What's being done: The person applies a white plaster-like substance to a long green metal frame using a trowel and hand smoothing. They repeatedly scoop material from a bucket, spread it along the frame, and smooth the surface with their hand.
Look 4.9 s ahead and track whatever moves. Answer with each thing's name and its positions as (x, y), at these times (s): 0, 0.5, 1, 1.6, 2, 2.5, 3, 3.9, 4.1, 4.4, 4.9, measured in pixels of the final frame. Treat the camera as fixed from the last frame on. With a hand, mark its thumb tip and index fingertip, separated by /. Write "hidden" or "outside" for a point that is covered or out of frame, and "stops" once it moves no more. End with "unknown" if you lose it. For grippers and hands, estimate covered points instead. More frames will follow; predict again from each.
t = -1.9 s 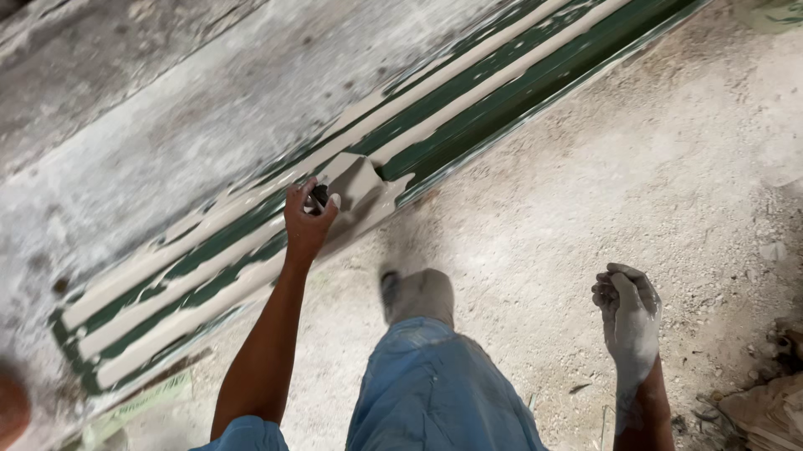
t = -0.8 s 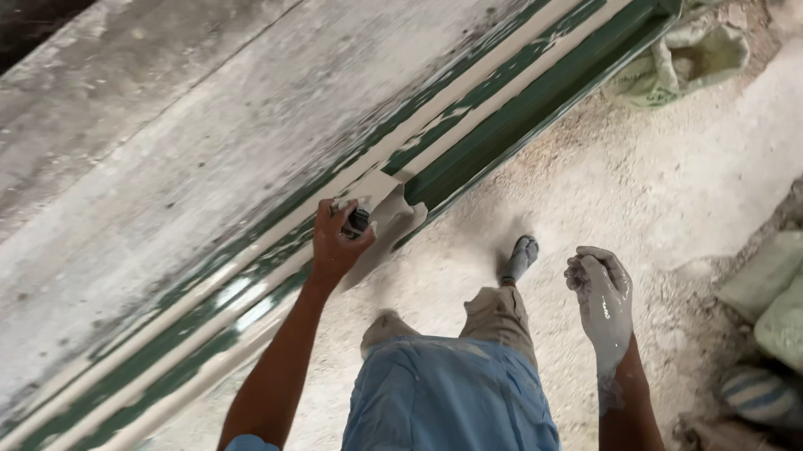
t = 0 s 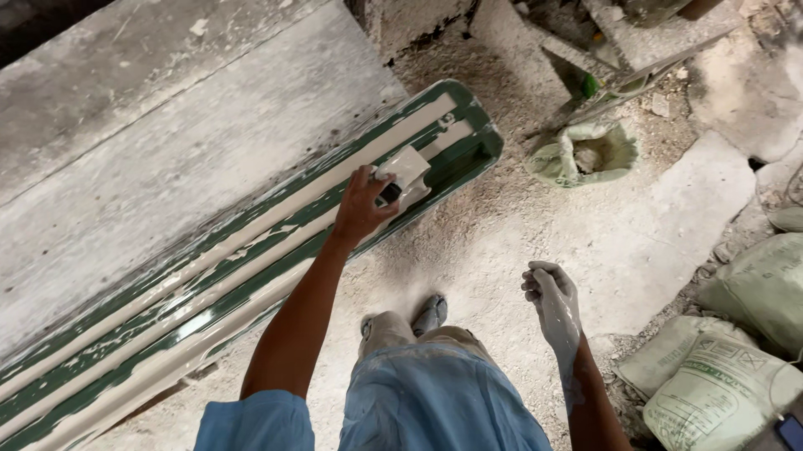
plaster scoop with black handle: (401, 174) (475, 158) (333, 247) (152, 402) outside outside outside outside outside outside hidden
left hand: (397, 203)/(393, 176) (470, 192)/(471, 163) (369, 251)/(343, 235) (218, 359)/(180, 360) (174, 405)/(139, 410) outside outside outside outside outside outside
right hand: (539, 271)/(533, 266) (553, 277)/(546, 273) (497, 243)/(489, 241) (360, 270)/(356, 269) (283, 316)/(278, 315) (153, 328)/(149, 327) outside outside outside outside (165, 416)/(125, 417)

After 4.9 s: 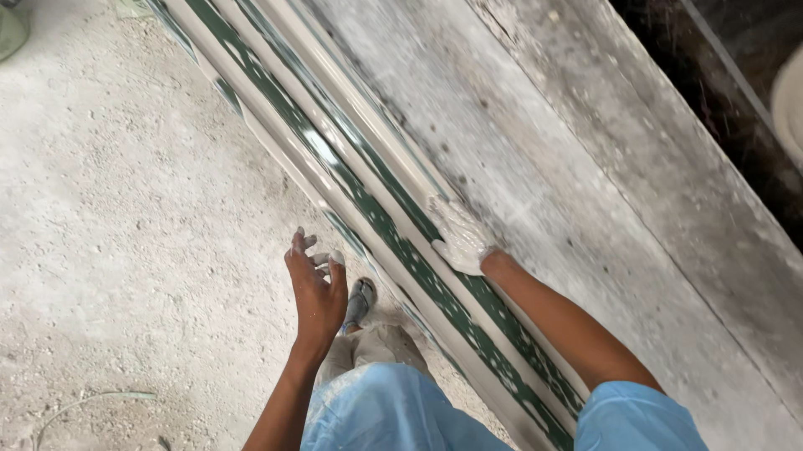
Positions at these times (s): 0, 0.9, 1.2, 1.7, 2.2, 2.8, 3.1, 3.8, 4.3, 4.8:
left hand: (336, 259)/(301, 232) (465, 372)/(435, 340) (537, 389)/(506, 355) (576, 417)/(544, 379) (564, 417)/(533, 379) (451, 409)/(415, 378) (392, 404)/(354, 379) (293, 292)/(256, 274) (227, 220)/(204, 201) (219, 188)/(195, 167)
right hand: (435, 242)/(432, 205) (591, 350)/(582, 313) (615, 354)/(607, 322) (700, 352)/(686, 348) (670, 432)/(698, 387) (535, 326)/(560, 283) (479, 275)/(506, 235) (326, 183)/(330, 143) (251, 114)/(239, 83) (248, 114)/(247, 76)

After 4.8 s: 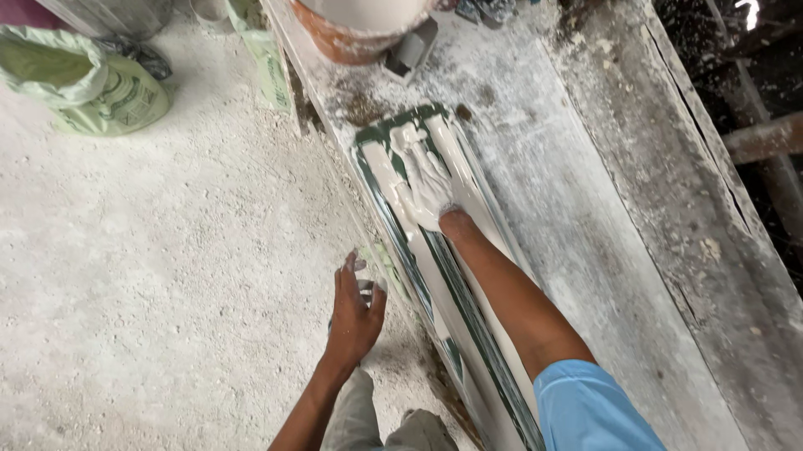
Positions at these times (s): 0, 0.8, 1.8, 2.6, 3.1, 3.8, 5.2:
left hand: (380, 286)/(354, 252) outside outside outside outside outside (394, 384)/(366, 347)
right hand: (401, 190)/(410, 149) (560, 440)/(566, 404) outside outside outside outside (407, 217)/(434, 173)

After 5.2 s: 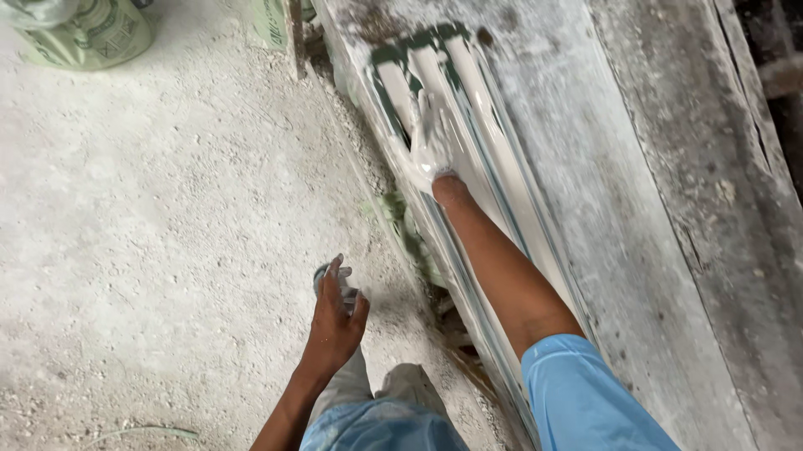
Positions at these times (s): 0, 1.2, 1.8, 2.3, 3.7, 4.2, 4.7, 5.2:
left hand: (364, 295)/(338, 256) (344, 272)/(318, 243) (377, 342)/(351, 305) outside/(429, 439) outside outside outside outside
right hand: (393, 138)/(422, 89) (377, 172)/(385, 131) (425, 273)/(429, 233) (512, 403)/(516, 363) outside outside outside outside

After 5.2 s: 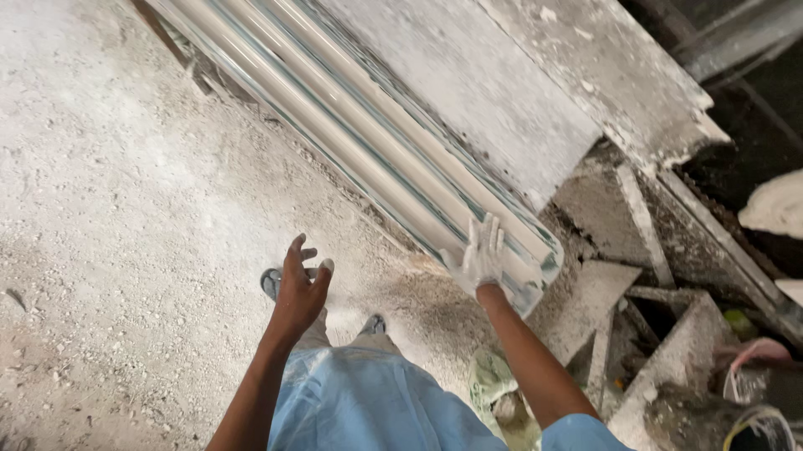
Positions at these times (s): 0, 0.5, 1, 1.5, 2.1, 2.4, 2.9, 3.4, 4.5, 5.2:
left hand: (329, 262)/(302, 236) (261, 253)/(234, 233) (183, 246)/(149, 231) (80, 149)/(43, 135) outside outside outside outside outside outside
right hand: (444, 247)/(479, 212) (350, 174)/(386, 134) (274, 100)/(311, 56) (173, 30)/outside outside outside outside (241, 75)/(237, 66) outside outside

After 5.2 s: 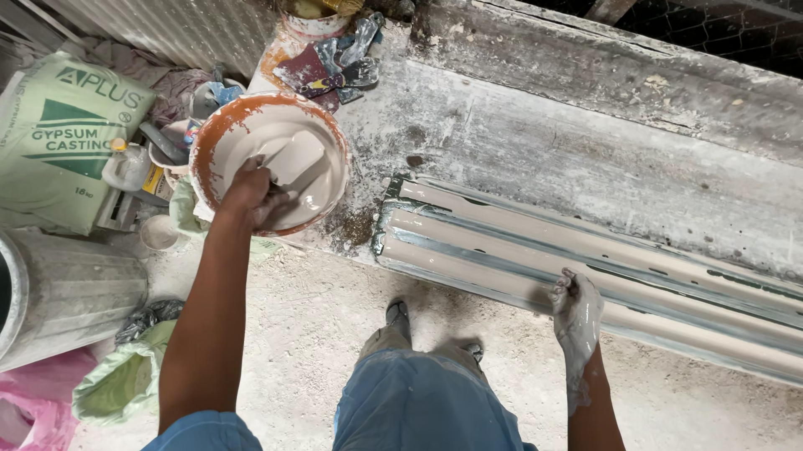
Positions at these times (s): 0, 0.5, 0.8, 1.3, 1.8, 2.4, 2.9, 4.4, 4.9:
plaster scoop with black handle: (294, 165) (295, 140) (380, 161) (406, 181) (411, 158) (441, 152) (590, 165) (782, 180) outside
left hand: (271, 180)/(265, 159) (263, 146)/(262, 126) (355, 164)/(349, 144) (382, 184)/(375, 168) (391, 162)/(384, 144) (424, 156)/(420, 134) (579, 159)/(586, 141) (776, 179)/(775, 163) outside
right hand: (580, 273)/(569, 272) (584, 265)/(576, 265) (605, 280)/(596, 279) (630, 286)/(619, 284) (643, 282)/(632, 279) (648, 290)/(639, 287) (713, 351)/(703, 342) outside outside

